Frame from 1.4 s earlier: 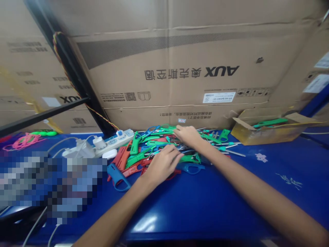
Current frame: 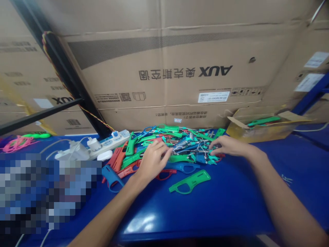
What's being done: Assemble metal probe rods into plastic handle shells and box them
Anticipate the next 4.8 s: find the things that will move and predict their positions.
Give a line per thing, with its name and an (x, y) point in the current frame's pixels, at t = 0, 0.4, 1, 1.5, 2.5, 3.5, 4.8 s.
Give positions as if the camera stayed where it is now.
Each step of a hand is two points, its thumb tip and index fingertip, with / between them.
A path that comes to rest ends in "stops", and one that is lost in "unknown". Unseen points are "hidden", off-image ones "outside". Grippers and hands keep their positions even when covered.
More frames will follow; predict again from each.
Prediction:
metal probe rod with teal collar and wires: hidden hidden (196, 150) (193, 152) (192, 156) (186, 137) (208, 131)
left hand: (173, 149)/(170, 156) (172, 150)/(173, 151) (178, 157)/(181, 147) (180, 162)/(184, 153) (187, 161)/(187, 147) (169, 146)/(173, 142) (189, 164)/(187, 153)
right hand: (210, 153)/(211, 154) (205, 146)/(206, 146) (197, 153)/(196, 152) (195, 154)/(196, 156) (193, 158)/(192, 156) (197, 145)/(189, 137) (195, 133)/(195, 136)

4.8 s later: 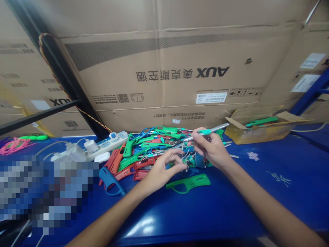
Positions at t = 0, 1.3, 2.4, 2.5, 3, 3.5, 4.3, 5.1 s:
metal probe rod with teal collar and wires: (205, 132) (201, 136) stops
left hand: (187, 165)/(184, 154) (181, 157)/(176, 169) (180, 158)/(180, 168) (180, 158)/(179, 168) (180, 161)/(182, 169) (180, 157)/(182, 162) (176, 152)/(171, 168) (176, 152)/(180, 160)
right hand: (192, 135)/(192, 138) (186, 141)/(189, 144) stops

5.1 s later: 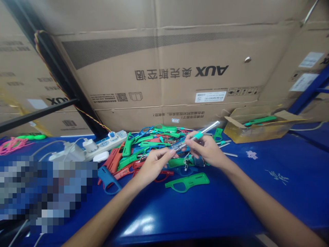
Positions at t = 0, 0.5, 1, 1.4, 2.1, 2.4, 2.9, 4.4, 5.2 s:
metal probe rod with teal collar and wires: (197, 137) (193, 140) (194, 146) (186, 143) (173, 143) (173, 160) (171, 163) (177, 161) (176, 160)
left hand: (175, 151)/(179, 159) (177, 154)/(179, 163) (179, 162)/(177, 167) (182, 168)/(181, 172) (185, 168)/(174, 149) (185, 171)/(180, 152) (176, 162)/(171, 161) stops
right hand: (185, 141)/(186, 144) (181, 146)/(182, 149) (181, 155)/(180, 155) (177, 156)/(175, 156) (175, 158)/(174, 162) (174, 165)/(173, 170) (190, 192)/(201, 189) (191, 168)/(198, 170) (194, 171)/(199, 174)

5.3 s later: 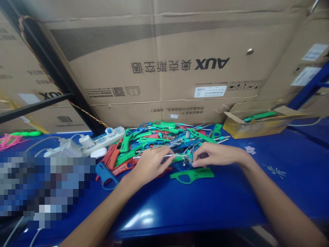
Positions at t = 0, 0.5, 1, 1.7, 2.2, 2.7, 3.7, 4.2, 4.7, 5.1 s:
metal probe rod with teal collar and wires: (175, 156) (174, 162) (172, 159) (171, 171) (173, 175) (174, 176) stops
left hand: (175, 157)/(173, 157) (179, 165)/(179, 164) (174, 162)/(176, 159) (176, 176)/(178, 173) (174, 179)/(176, 177) (179, 183)/(176, 180) (175, 186)/(172, 179) stops
right hand: (193, 167)/(197, 171) (195, 173)/(199, 176) (195, 169)/(198, 171) (198, 175)/(191, 176) (198, 179)/(193, 180) (195, 179)/(192, 180) (199, 178)/(196, 180) (197, 177)/(197, 179) (200, 181)/(198, 182) (201, 184)/(197, 182)

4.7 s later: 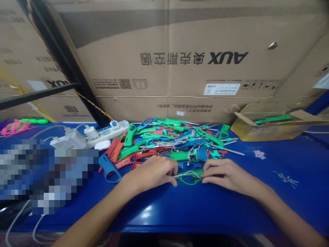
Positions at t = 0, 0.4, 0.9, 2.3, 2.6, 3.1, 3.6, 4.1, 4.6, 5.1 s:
metal probe rod with teal collar and wires: (177, 176) (177, 176) (176, 176) (177, 176) (177, 176) (177, 177) (177, 177) (178, 177) (185, 173) (187, 174)
left hand: (178, 185)/(173, 178) (178, 186)/(174, 177) (178, 184)/(173, 178) (177, 185)/(174, 178) (177, 184)/(175, 178) (177, 185)/(174, 178) (178, 187)/(174, 178) (179, 186)/(174, 178) (187, 179)/(179, 176) (185, 173)/(183, 173)
right hand: (205, 181)/(202, 182) (205, 185)/(201, 183) (205, 183)/(201, 183) (201, 173)/(207, 180) (202, 173)/(207, 181) (197, 166)/(199, 170) (197, 167)/(196, 168) (195, 175)/(196, 180) (193, 174)/(193, 173) (192, 174)/(193, 177)

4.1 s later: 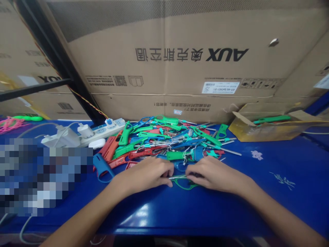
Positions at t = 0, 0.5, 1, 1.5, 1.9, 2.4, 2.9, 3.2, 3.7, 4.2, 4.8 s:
metal probe rod with teal collar and wires: (173, 178) (180, 174) (182, 174) (182, 174) (184, 176) hidden hidden hidden hidden hidden hidden
left hand: (173, 187)/(169, 179) (182, 180)/(174, 177) (181, 173)/(178, 174) (179, 174)/(177, 175) (178, 176)/(178, 176) (180, 177)/(179, 178) (180, 184)/(177, 183) (180, 185)/(178, 183) (183, 192)/(181, 184) (183, 185)/(185, 179) (185, 187)/(187, 179)
right hand: (191, 176)/(191, 181) (189, 174)/(189, 173) (188, 175)/(189, 177) (188, 176)/(189, 178) (192, 179)/(191, 179) (191, 180)/(192, 180) (192, 178)/(194, 179) (195, 181)/(199, 185) (195, 184)/(200, 186) (195, 173)/(198, 176) (197, 176)/(200, 178)

